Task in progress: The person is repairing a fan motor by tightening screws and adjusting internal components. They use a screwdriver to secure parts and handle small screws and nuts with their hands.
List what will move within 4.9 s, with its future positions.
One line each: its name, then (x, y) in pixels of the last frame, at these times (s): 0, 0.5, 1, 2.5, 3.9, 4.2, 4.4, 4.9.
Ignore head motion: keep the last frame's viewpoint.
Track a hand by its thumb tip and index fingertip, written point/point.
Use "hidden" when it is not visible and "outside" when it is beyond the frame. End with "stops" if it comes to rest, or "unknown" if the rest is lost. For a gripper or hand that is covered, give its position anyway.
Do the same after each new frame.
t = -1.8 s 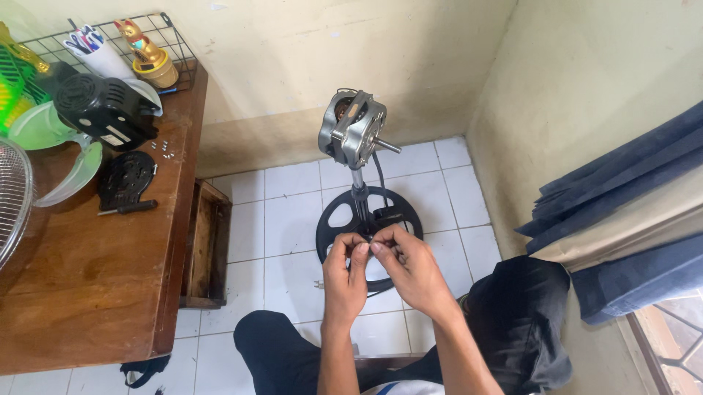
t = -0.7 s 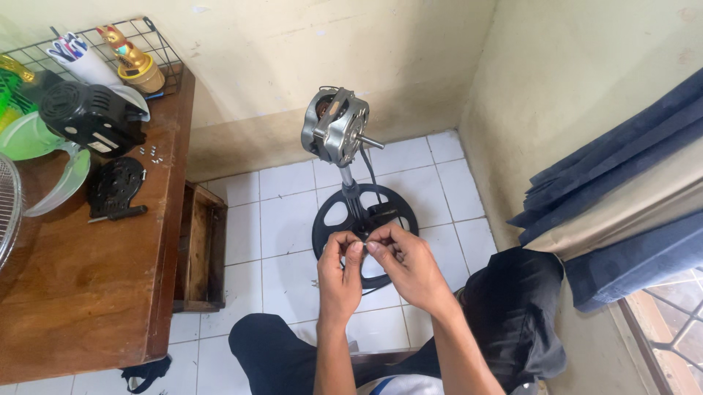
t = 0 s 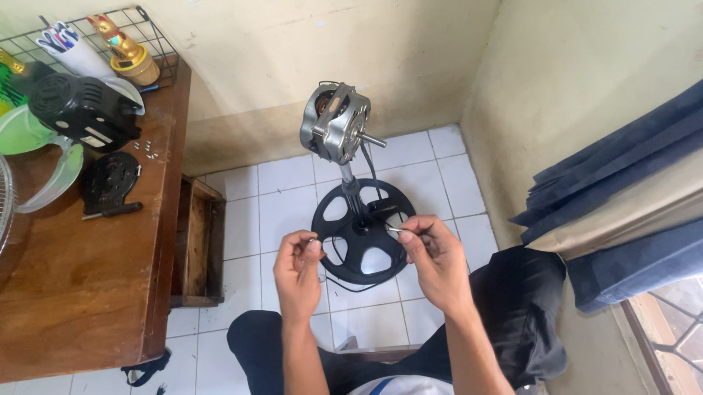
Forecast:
silver fan motor: (336, 122) (336, 122) (344, 118) (341, 118) (335, 123) (333, 126) (332, 128) (323, 131)
long silver bolt: (393, 228) (388, 192) (379, 147) (360, 126) (352, 129) hidden hidden hidden
left hand: (316, 243)/(316, 238) (308, 141)/(313, 139) (332, 84)/(331, 88) (325, 83)/(329, 91) (320, 88)/(323, 97) (314, 91)/(320, 101) (315, 92)/(320, 100) (307, 98)/(306, 98)
right hand: (403, 235)/(402, 230) (402, 196)/(401, 191) (394, 147)/(391, 147) (364, 134)/(369, 129) (355, 129)/(354, 104) (352, 131)/(349, 110) (350, 139)/(349, 114) (340, 143)/(352, 134)

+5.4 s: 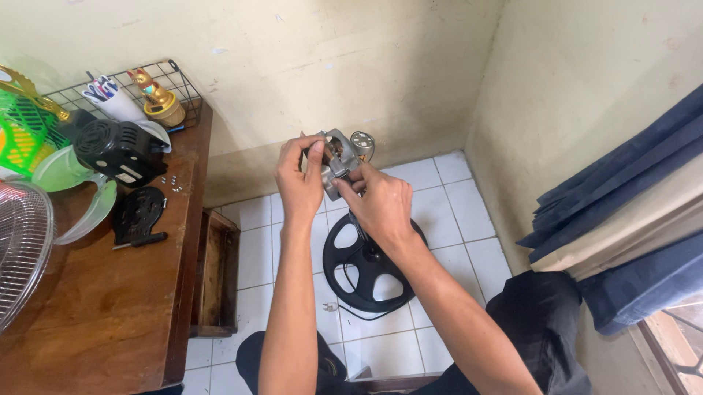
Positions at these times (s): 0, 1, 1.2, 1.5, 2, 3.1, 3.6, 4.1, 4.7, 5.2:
small silver nut: hidden (362, 248) (365, 254) (370, 264) (371, 285) (367, 292) (370, 277) (379, 278) (365, 154) (351, 163)
left hand: (318, 144)/(319, 142) (364, 252)/(354, 243) (364, 254)/(359, 248) (368, 268)/(357, 262) (370, 287)/(358, 282) (367, 292)/(360, 283) (366, 280)/(357, 274) (378, 284)/(371, 277) (332, 171)/(327, 146) (319, 169)/(328, 153)
right hand: (338, 183)/(355, 179) (367, 259)/(369, 245) (368, 262)/(369, 251) (376, 265)/(371, 260) (377, 287)/(373, 281) (376, 291)/(374, 290) (375, 283)/(373, 273) (386, 283)/(381, 275) (371, 157)/(373, 150) (357, 167)/(354, 157)

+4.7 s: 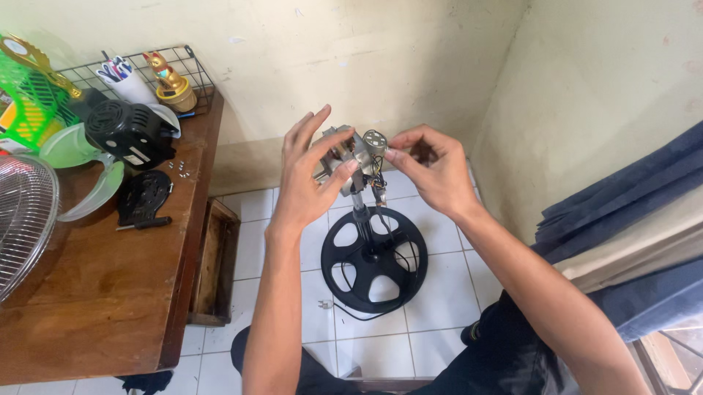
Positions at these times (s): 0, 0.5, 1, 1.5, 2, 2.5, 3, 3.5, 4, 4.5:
small silver nut: (384, 151) (368, 159) (363, 163) stops
left hand: (351, 165)/(347, 140) (337, 163)/(345, 148) (346, 167)/(350, 151) (341, 167)/(349, 156) (341, 164)/(349, 155) (337, 163)/(345, 152) stops
right hand: (390, 154)/(393, 148) (373, 163)/(371, 154) (366, 167)/(364, 158) (367, 168)/(362, 160) (365, 166)/(363, 159) (362, 165)/(362, 158) (362, 166)/(361, 157) (361, 164)/(363, 155) (358, 159)/(363, 155) (362, 165)/(361, 161)

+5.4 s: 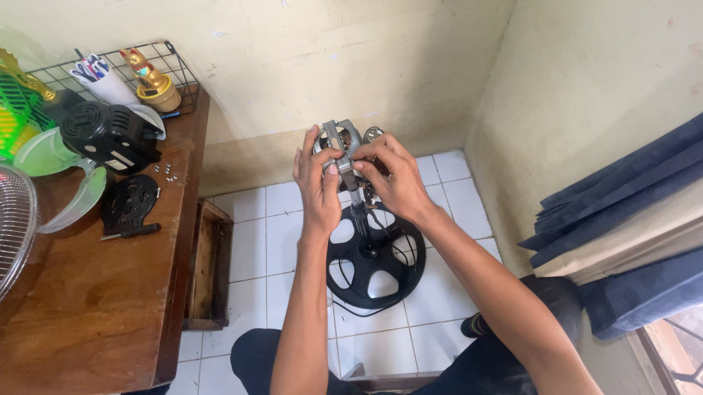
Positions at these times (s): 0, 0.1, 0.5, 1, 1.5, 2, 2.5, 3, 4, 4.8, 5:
right hand: (356, 166)/(356, 156) (356, 167)/(356, 159) (354, 165)/(356, 158) (358, 168)/(355, 160) (356, 166)/(355, 158) (356, 164)/(354, 156) (354, 161)/(356, 154) (352, 159)/(357, 154) (358, 164)/(358, 155) (365, 161)/(353, 141) (364, 161)/(352, 138)

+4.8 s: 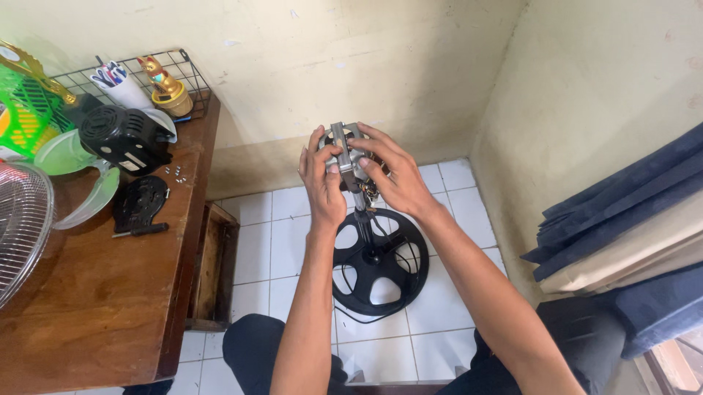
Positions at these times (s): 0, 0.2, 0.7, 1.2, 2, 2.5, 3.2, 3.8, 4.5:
right hand: (365, 162)/(354, 142) (365, 162)/(353, 140) (366, 165)/(358, 144) (364, 164)/(358, 143) (371, 163)/(366, 145) (361, 169)/(361, 161) stops

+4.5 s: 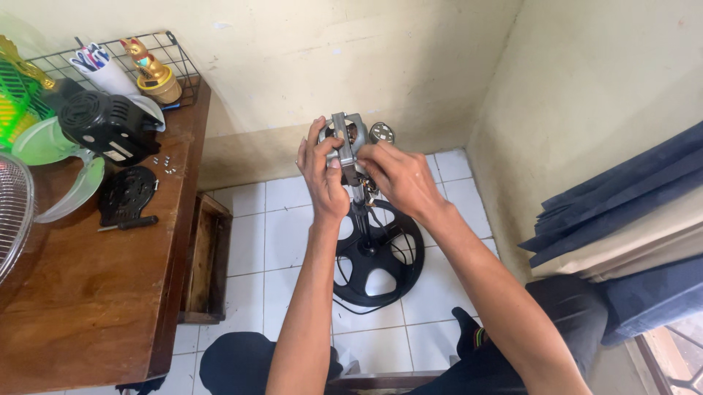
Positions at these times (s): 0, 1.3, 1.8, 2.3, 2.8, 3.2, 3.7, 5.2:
left hand: (332, 159)/(339, 140) (331, 161)/(340, 143) (332, 160)/(340, 142) (331, 158)/(338, 139) (334, 158)/(340, 141) (333, 160)/(340, 141) (332, 160)/(341, 141) (344, 175)/(341, 166)

